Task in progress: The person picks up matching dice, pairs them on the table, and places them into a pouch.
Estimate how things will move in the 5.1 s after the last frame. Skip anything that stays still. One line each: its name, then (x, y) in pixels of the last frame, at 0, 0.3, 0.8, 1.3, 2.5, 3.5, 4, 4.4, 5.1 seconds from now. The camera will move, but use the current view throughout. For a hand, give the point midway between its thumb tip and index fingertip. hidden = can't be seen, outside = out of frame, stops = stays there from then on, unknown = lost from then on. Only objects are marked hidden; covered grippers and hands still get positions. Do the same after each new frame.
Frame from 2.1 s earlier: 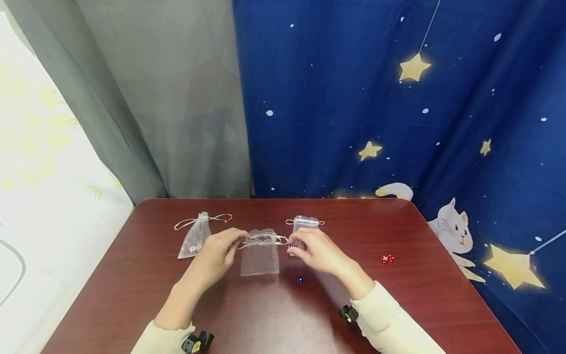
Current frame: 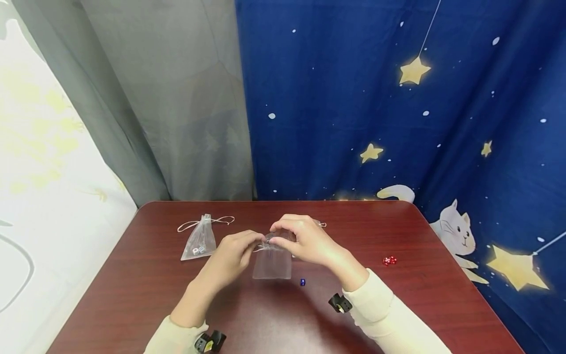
blue die: (302, 282) (302, 282) (302, 282) (302, 282) (302, 282) hidden hidden (296, 256) (291, 236)
right hand: (265, 239) (270, 237) (282, 237) (297, 238) (298, 265) (293, 281) (293, 282) (289, 261) (283, 240)

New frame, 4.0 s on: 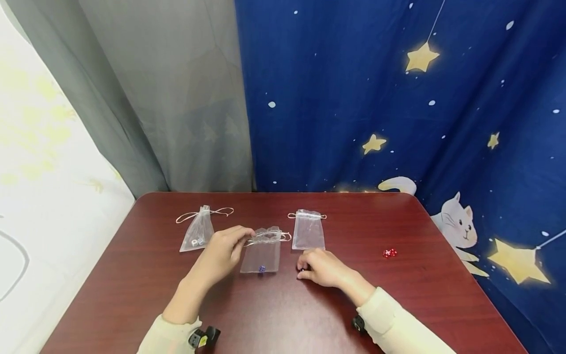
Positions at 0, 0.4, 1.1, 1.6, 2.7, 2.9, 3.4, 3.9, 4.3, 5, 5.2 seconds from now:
sheer white drawstring pouch: (263, 251) (262, 250) (262, 250) (265, 250) (262, 249) (261, 251) (267, 239) (259, 240) (256, 238) (248, 240) (250, 235)
blue die: (262, 268) (261, 269) (261, 268) (265, 267) (259, 268) (260, 273) (271, 249) (261, 253) (257, 250) (250, 257) (253, 250)
blue die: hidden (296, 250) (292, 231) (280, 229) (265, 267) (266, 270) (276, 247) (267, 252) (263, 249) (256, 255) (255, 245)
left hand: (245, 237) (245, 237) (247, 238) (251, 235) (250, 235) (247, 233) (234, 222) (216, 217) (210, 220) (204, 217) (209, 214)
right hand: (293, 275) (290, 255) (284, 234) (270, 233) (276, 238) (277, 236) (284, 231) (288, 231) (286, 232) (273, 228) (275, 224)

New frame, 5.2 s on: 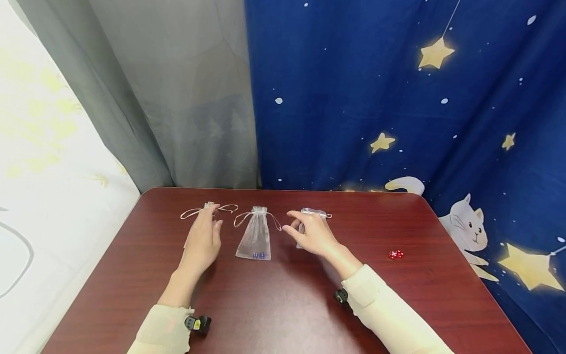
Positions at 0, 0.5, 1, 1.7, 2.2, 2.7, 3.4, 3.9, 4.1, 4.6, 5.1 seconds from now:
red die: (393, 255) (393, 255) (393, 255) (393, 255) (393, 255) (393, 255) (393, 254) (393, 253) (391, 251) (381, 245) (355, 243)
sheer white drawstring pouch: (312, 218) (312, 218) (312, 218) (312, 218) (312, 218) (312, 231) stops
left hand: (214, 213) (233, 222) (273, 238) (296, 253) (300, 261) (306, 266) (304, 269) unknown
right hand: (280, 223) (285, 227) (310, 230) (351, 236) (372, 244) (381, 250) (388, 256) (388, 257) (386, 254) (376, 247) (349, 247)

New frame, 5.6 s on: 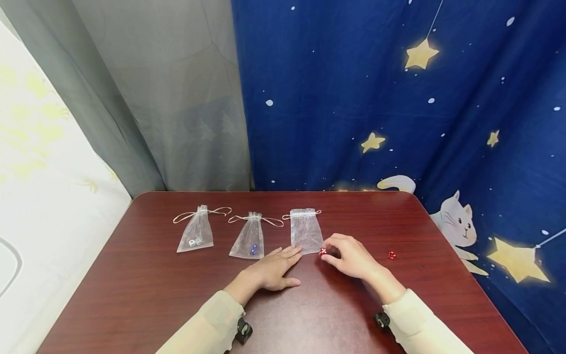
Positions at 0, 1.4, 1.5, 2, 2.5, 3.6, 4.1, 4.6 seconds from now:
red die: (323, 252) (312, 270) stops
right hand: (317, 255) (309, 265) (312, 261) (331, 247) (349, 244) (370, 249) (374, 251) (380, 255)

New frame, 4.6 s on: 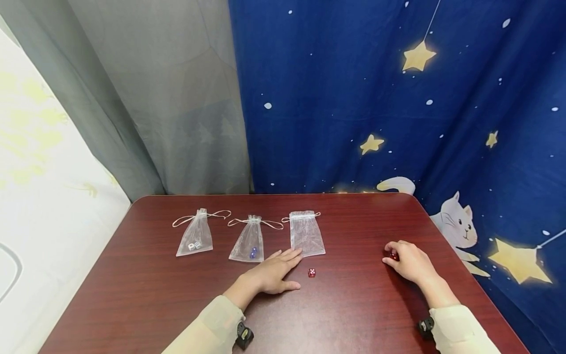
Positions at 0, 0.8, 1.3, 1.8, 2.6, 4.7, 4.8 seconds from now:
red die: (394, 256) (394, 256) (392, 253) (385, 250) (371, 248) (338, 251) (337, 251)
right hand: (380, 257) (383, 261) (381, 258) (374, 252) (361, 252) (328, 255) (327, 256)

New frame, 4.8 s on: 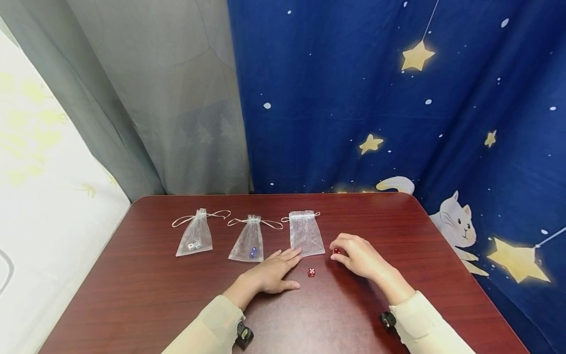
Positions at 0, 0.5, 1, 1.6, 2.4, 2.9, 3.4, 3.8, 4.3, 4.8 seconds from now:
red die: (336, 251) (329, 258) (326, 265) stops
right hand: (326, 255) (319, 263) (316, 270) (315, 271) (315, 243) (311, 232) (316, 231) (318, 221) (314, 220) (307, 227)

